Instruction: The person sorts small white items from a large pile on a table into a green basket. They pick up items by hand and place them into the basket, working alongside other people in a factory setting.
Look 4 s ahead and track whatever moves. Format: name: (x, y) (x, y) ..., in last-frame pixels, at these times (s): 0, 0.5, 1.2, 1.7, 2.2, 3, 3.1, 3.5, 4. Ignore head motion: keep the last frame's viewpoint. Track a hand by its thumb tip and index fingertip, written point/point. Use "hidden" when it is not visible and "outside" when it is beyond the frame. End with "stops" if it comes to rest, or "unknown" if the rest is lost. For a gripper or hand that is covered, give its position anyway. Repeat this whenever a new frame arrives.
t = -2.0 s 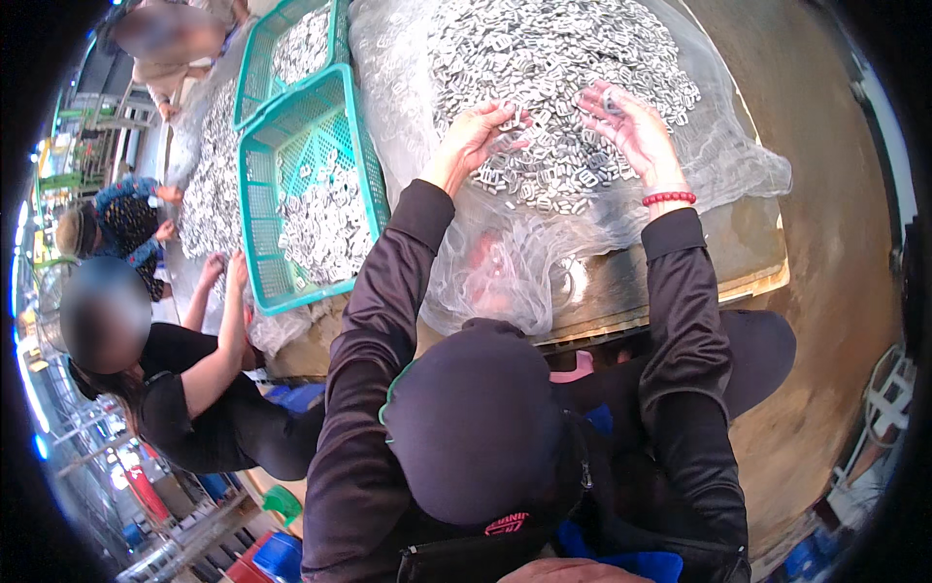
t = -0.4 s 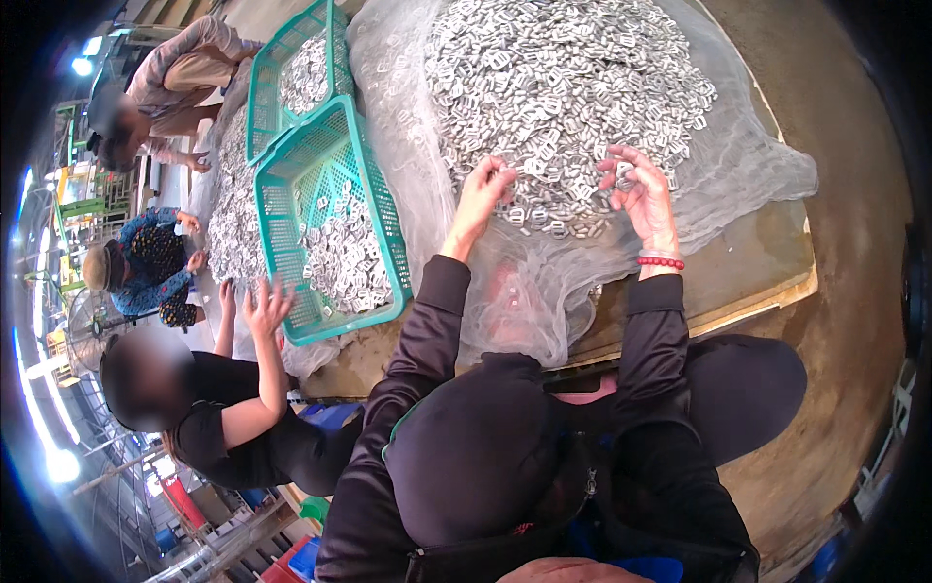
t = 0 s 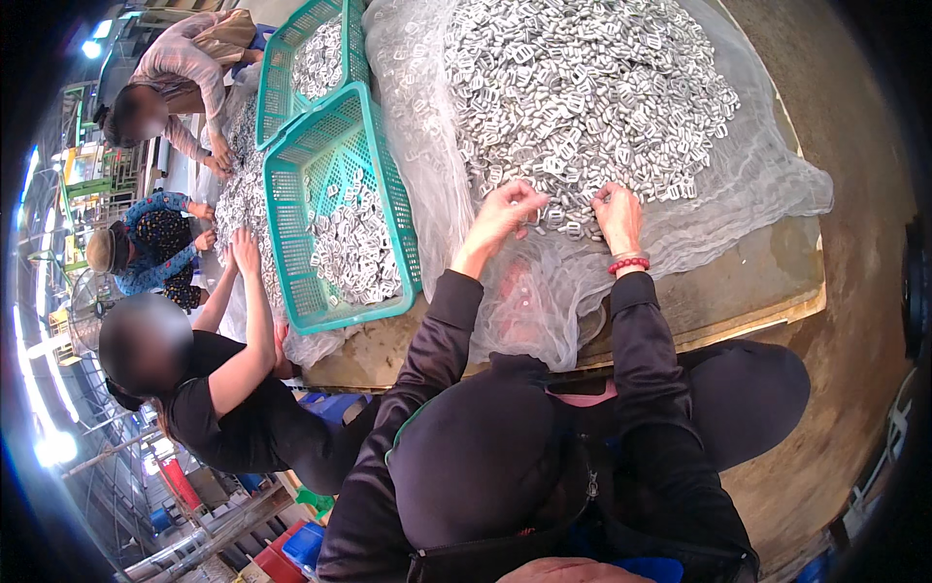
left hand: (540, 202)/(534, 202) (541, 199)/(528, 196) (550, 230)/(552, 211) (494, 173)/(509, 169) (536, 202)/(535, 188) (534, 213)/(523, 201) (535, 216)/(520, 207) (495, 190)/(497, 184) (544, 205)/(529, 193)
right hand: (594, 200)/(603, 190) (589, 202)/(601, 196) (613, 172)/(604, 161) (583, 200)/(583, 191) (600, 182)/(590, 182) (624, 181)/(611, 173) (612, 179)/(602, 172) (579, 184)/(579, 174) (622, 175)/(614, 179)

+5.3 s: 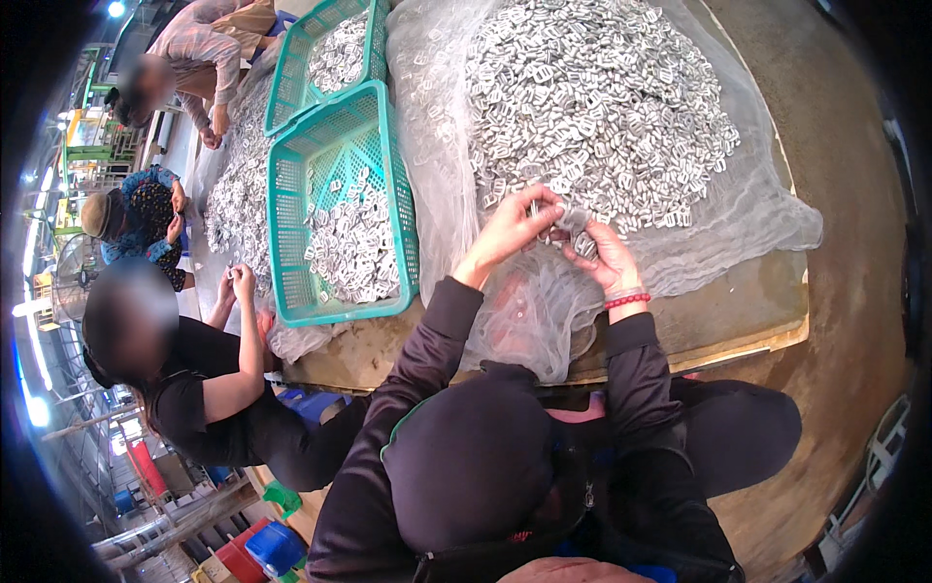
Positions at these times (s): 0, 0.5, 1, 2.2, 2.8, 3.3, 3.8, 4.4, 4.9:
handful of small white buckles: (574, 226) (555, 222) (536, 230) (552, 236) (508, 240) hidden hidden hidden hidden
left hand: (558, 210)/(558, 210) (554, 210)/(553, 192) (532, 215)/(528, 206) (534, 213)/(531, 201) (489, 211)/(516, 207) (298, 223)/(301, 205) (432, 162)/(440, 163) (537, 220)/(514, 188) (560, 189)/(559, 176)
right hand: (582, 217)/(565, 216) (562, 228)/(559, 219) (534, 240)/(533, 237) (567, 211)/(563, 216) (521, 242)/(500, 216) (600, 190)/(605, 158) (581, 194)/(585, 164) (569, 229)/(564, 184) (600, 189)/(595, 184)

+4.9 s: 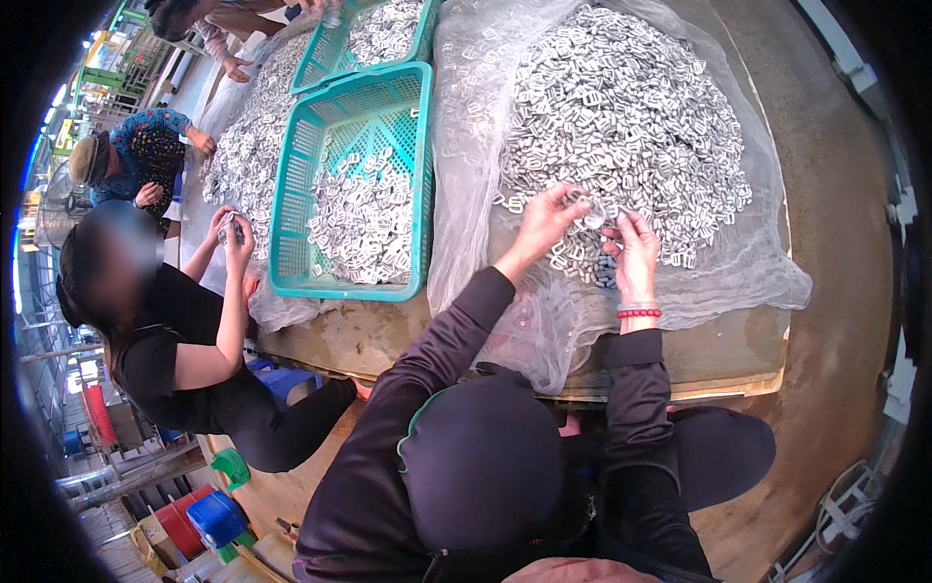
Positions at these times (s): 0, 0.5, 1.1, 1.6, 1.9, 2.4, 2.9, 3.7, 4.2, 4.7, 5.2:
handful of small white buckles: (594, 217) (573, 223) (584, 233) (592, 242) (586, 233) (388, 191) hidden hidden hidden hidden hidden
left hand: (584, 210)/(585, 197) (564, 201)/(567, 196) (574, 211)/(575, 203) (585, 230)/(585, 220) (574, 223)/(574, 213) (381, 173)/(385, 166) (335, 219)/(329, 225) (564, 206)/(590, 216) (407, 147)/(383, 128) (556, 233)/(559, 211) (566, 201)/(571, 199)
right hand: (621, 217)/(617, 212) (617, 219)/(603, 216) (588, 230)/(585, 220) (600, 229)/(593, 223) (602, 219)/(593, 209) (629, 218)/(618, 213) (633, 216)/(626, 219) (568, 219)/(577, 177) (604, 238)/(614, 176) (611, 225)/(609, 218) (599, 223)/(599, 206)

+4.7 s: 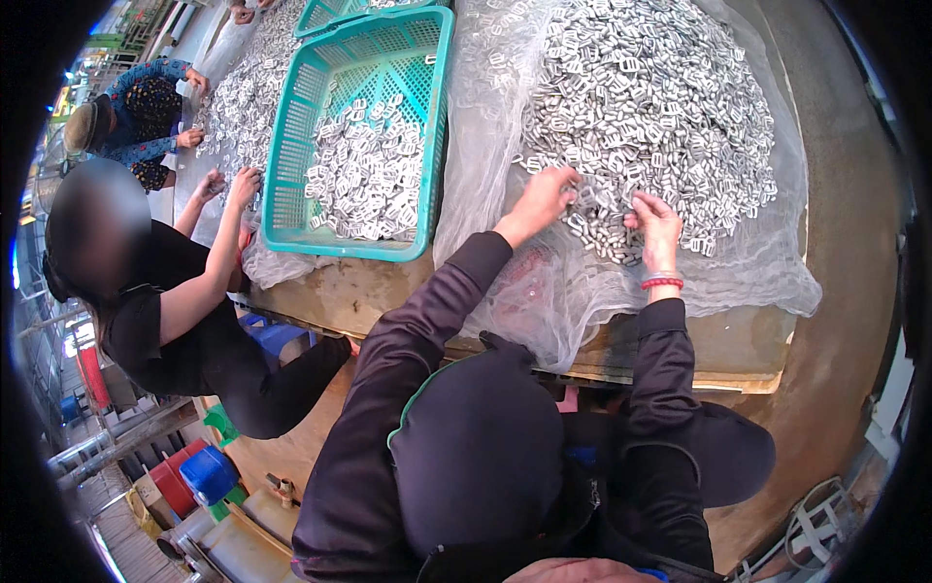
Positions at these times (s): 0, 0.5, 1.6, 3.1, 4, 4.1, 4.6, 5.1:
handful of small white buckles: hidden (612, 193) (575, 211) hidden hidden hidden hidden hidden
left hand: (575, 200)/(580, 177) (593, 169)/(596, 167) (561, 190)/(585, 189) (379, 256)/(399, 219) (536, 30)/(537, 51) outside (623, 131)/(611, 115) (575, 205)/(564, 199)
right hand: (633, 200)/(632, 192) (624, 197)/(625, 178) (605, 207)/(597, 183) (701, 197)/(690, 179) (652, 201)/(653, 121) (620, 188)/(623, 110) (708, 105)/(697, 101) (659, 206)/(653, 190)

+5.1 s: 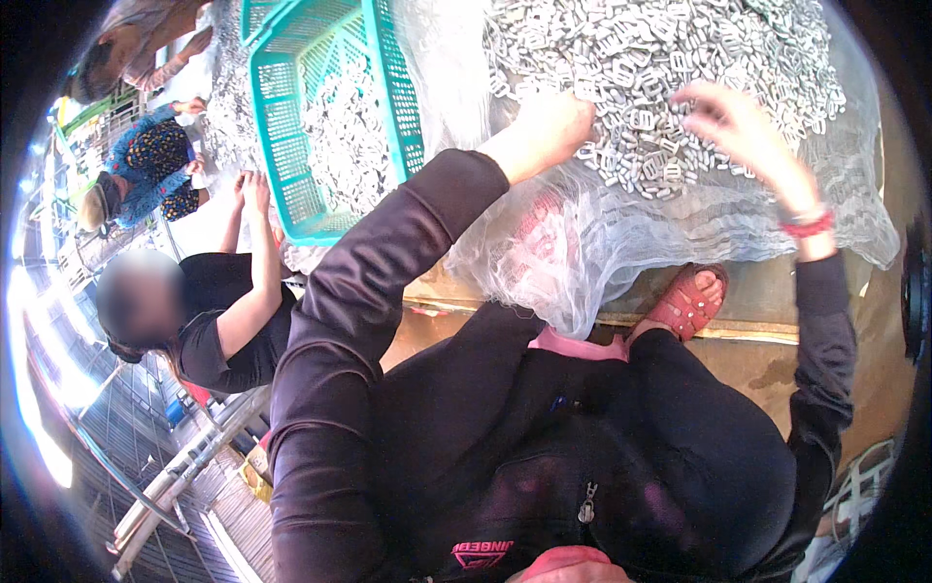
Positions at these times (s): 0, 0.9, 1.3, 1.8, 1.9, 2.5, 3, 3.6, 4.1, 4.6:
handful of small white buckles: hidden (689, 174) (640, 135) (648, 144) (643, 142) (633, 158) (598, 135) (552, 110) hidden hidden
left hand: (589, 131)/(574, 124) (680, 190)/(677, 161) (638, 135)/(633, 112) (644, 144)/(656, 136) (630, 144)/(644, 136) (629, 149)/(641, 135) (616, 127)/(599, 135) (560, 74)/(566, 89) (636, 144)/(610, 123) (600, 87)/(591, 98)
right hand: (692, 125)/(682, 103) (709, 180)/(701, 155) (677, 146)/(658, 128) (669, 144)/(657, 136) (657, 145)/(644, 137) (654, 151)/(640, 144) (683, 154)/(689, 146) (731, 141)/(734, 145) (659, 132)/(665, 105) (711, 126)/(705, 135)

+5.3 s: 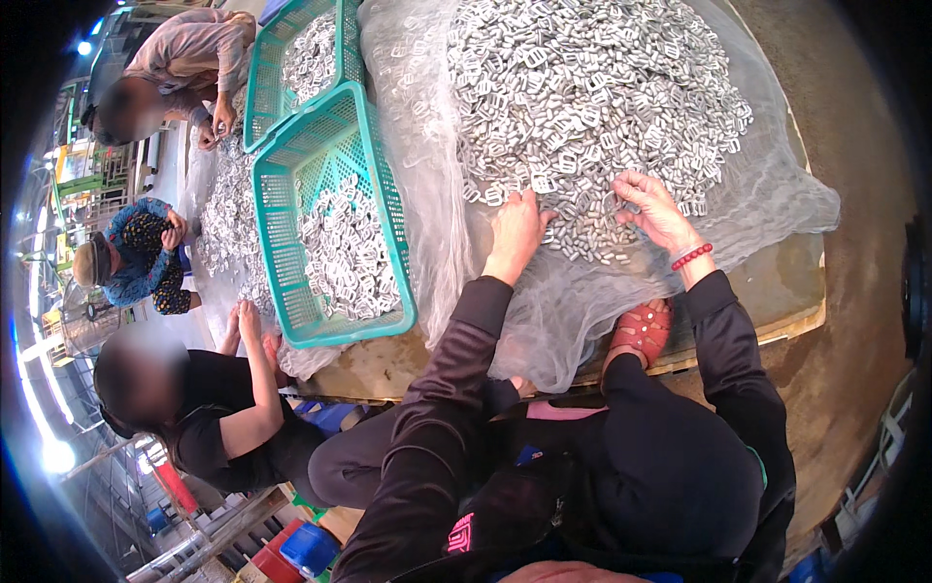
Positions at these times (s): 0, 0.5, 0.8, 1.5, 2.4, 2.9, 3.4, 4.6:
small bunch of white buckles: (629, 206) (636, 201) (640, 199) (612, 188) hidden hidden hidden hidden
left hand: (550, 207)/(530, 205) (544, 221)/(533, 213) (556, 238)/(532, 227) (536, 216)/(517, 221) (494, 196)/(523, 182) (325, 213)/(300, 213) (532, 187)/(524, 178) (608, 216)/(590, 202)
right hand: (616, 184)/(614, 192) (594, 204)/(598, 195) (637, 189)/(636, 185) (615, 190)/(613, 184) (545, 223)/(545, 208) (566, 213)/(536, 186) (600, 190)/(596, 183) (611, 179)/(609, 190)

